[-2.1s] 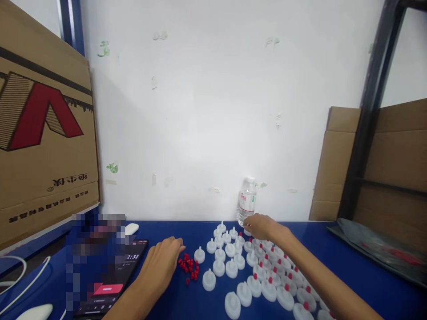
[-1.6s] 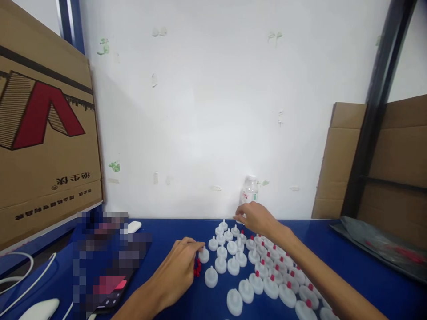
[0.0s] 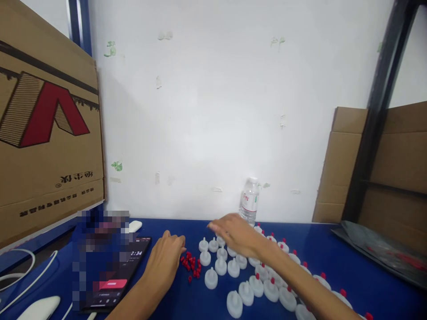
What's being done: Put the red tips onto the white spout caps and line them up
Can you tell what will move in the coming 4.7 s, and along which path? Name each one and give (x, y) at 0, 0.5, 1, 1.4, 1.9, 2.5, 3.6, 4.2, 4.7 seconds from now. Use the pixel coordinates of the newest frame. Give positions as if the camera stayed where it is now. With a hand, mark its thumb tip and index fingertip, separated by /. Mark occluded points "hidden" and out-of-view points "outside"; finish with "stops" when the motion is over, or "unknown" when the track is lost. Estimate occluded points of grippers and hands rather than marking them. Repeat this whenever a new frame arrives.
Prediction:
white spout cap: hidden (243, 234) (215, 238) (209, 243) (220, 222) (241, 239) hidden hidden hidden
white spout cap: hidden hidden hidden hidden hidden hidden (228, 219) (211, 235) (241, 228)
left hand: (179, 245)/(182, 254) (180, 244)/(183, 255) (203, 240)/(200, 241) (201, 239)/(201, 253) (197, 227)/(191, 247) (181, 240)/(183, 246) (178, 239)/(186, 233) (199, 231)/(191, 255) (179, 239)/(184, 246)
right hand: (214, 225)/(216, 234) (238, 229)/(242, 226) (211, 238)/(206, 236) (202, 248)/(202, 245) (216, 221)/(213, 224) (239, 230)/(240, 225) (221, 226)/(222, 222) (217, 232)/(212, 240) (235, 228)/(238, 225)

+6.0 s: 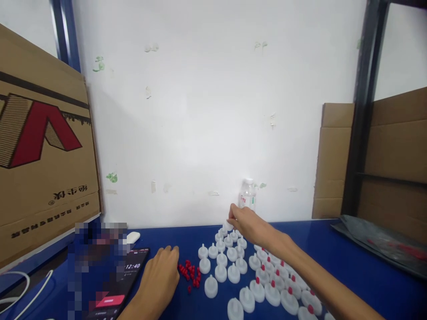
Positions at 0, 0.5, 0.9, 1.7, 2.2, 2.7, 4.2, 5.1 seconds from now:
white spout cap: (231, 223) (221, 242) (219, 264) (220, 266) (211, 254) (239, 244) (213, 310) (213, 310)
white spout cap: hidden hidden hidden hidden hidden hidden (267, 245) (222, 273)
left hand: (166, 261)/(176, 258) (178, 238)/(182, 248) (220, 273)/(224, 261) (215, 261)/(215, 270) (209, 241)/(202, 269) (184, 239)/(187, 248) (184, 246)/(187, 254) (213, 273)/(214, 282)
right hand: (231, 220)/(232, 222) (227, 244)/(225, 249) (222, 257)/(224, 261) (219, 276)/(211, 254) (227, 262)/(206, 246) (237, 246)/(231, 243) (263, 230)/(263, 239) (220, 276)/(211, 272)

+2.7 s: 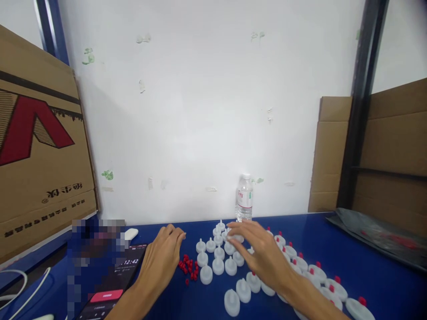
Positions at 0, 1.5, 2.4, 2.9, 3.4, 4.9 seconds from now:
white spout cap: (236, 237) (210, 301) stops
white spout cap: hidden (263, 238) (219, 265) (242, 229) (222, 283) hidden
left hand: (181, 234)/(185, 243) (182, 241)/(185, 249) (210, 267)/(211, 274) (187, 234)/(184, 255) (181, 247)/(191, 245) (209, 266)/(211, 275)
right hand: (234, 239)/(228, 237) (260, 224)/(260, 232) (216, 269)/(208, 265) (240, 229)/(237, 227) (221, 282)/(222, 283) (217, 285)/(214, 281)

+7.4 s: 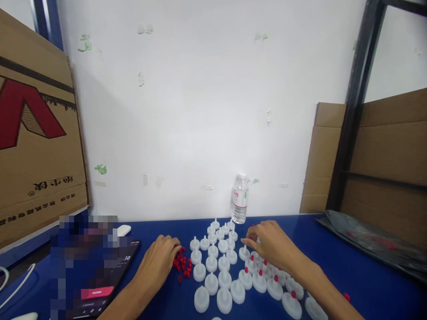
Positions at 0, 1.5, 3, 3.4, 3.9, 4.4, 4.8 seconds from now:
white spout cap: (254, 243) (239, 223) (233, 269) stops
white spout cap: hidden hidden (244, 258) (241, 240) (216, 271) (212, 257) (217, 265)
left hand: (177, 244)/(182, 251) (195, 244)/(190, 266) (171, 243)/(174, 252) (169, 244)/(172, 255) (208, 266)/(206, 280) (203, 253)/(208, 265) (206, 267)/(207, 283)
right hand: (244, 235)/(249, 243) (236, 231)/(229, 223) (241, 262)/(242, 259) (239, 241)/(237, 243) (208, 279)/(206, 272) (212, 259)/(209, 253) (208, 270)/(210, 261)

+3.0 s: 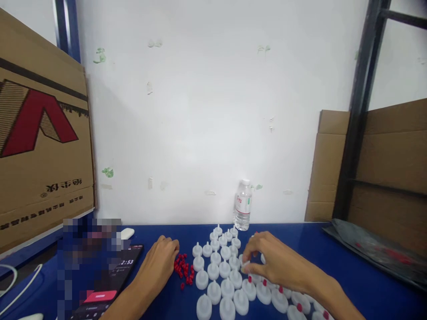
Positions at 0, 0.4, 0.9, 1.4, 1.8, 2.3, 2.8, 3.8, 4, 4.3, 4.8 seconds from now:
white spout cap: (247, 265) (244, 247) (219, 278) (215, 263) (220, 272) (246, 236) (249, 287) stops
white spout cap: hidden hidden hidden hidden hidden hidden hidden (249, 242) (247, 240) (229, 267) (223, 280)
small red tip: hidden hidden hidden hidden hidden hidden hidden (251, 236) (240, 239) (218, 262) hidden
left hand: (174, 248)/(177, 258) (172, 248)/(174, 260) (211, 273)/(209, 286) (206, 258)/(211, 271) (209, 273)/(209, 290) (173, 237)/(177, 243) (161, 246)/(172, 244) (164, 253)/(171, 260) (161, 252)/(176, 247) (201, 257)/(201, 262) (212, 274)/(213, 289)
right hand: (244, 269)/(246, 266) (242, 248)/(240, 249) (210, 285)/(209, 279) (215, 265)/(212, 259) (211, 276)/(213, 268) (243, 234)/(243, 233) (251, 279)/(248, 283) (253, 239)/(254, 243) (243, 241)/(241, 242) (220, 275)/(218, 264) (212, 289)/(216, 275)

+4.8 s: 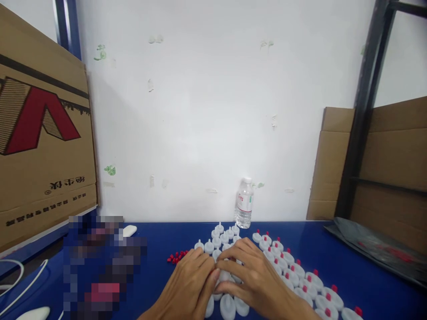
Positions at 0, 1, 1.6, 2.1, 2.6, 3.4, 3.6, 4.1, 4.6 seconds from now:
white spout cap: (225, 277) (250, 235) (256, 265) (251, 272) stops
white spout cap: hidden hidden hidden (266, 244) (260, 238) (222, 269) (239, 239) (260, 245) (256, 258)
small red tip: hidden hidden hidden hidden (251, 233) (209, 263) hidden hidden hidden
left hand: (214, 272)/(215, 286) (178, 237)/(181, 242) (175, 244)/(181, 248) (180, 242)/(181, 251) (197, 247)/(197, 260) (212, 266)/(214, 276) (197, 245)/(194, 269) (164, 243)/(174, 242) (167, 245)/(172, 253)
right hand: (215, 286)/(218, 272) (244, 233)/(246, 232) (250, 254)/(257, 264) (262, 232)/(266, 239) (250, 236)/(245, 235) (220, 276)/(210, 262) (240, 242)/(231, 233) (253, 242)/(254, 244) (258, 231)/(262, 242)

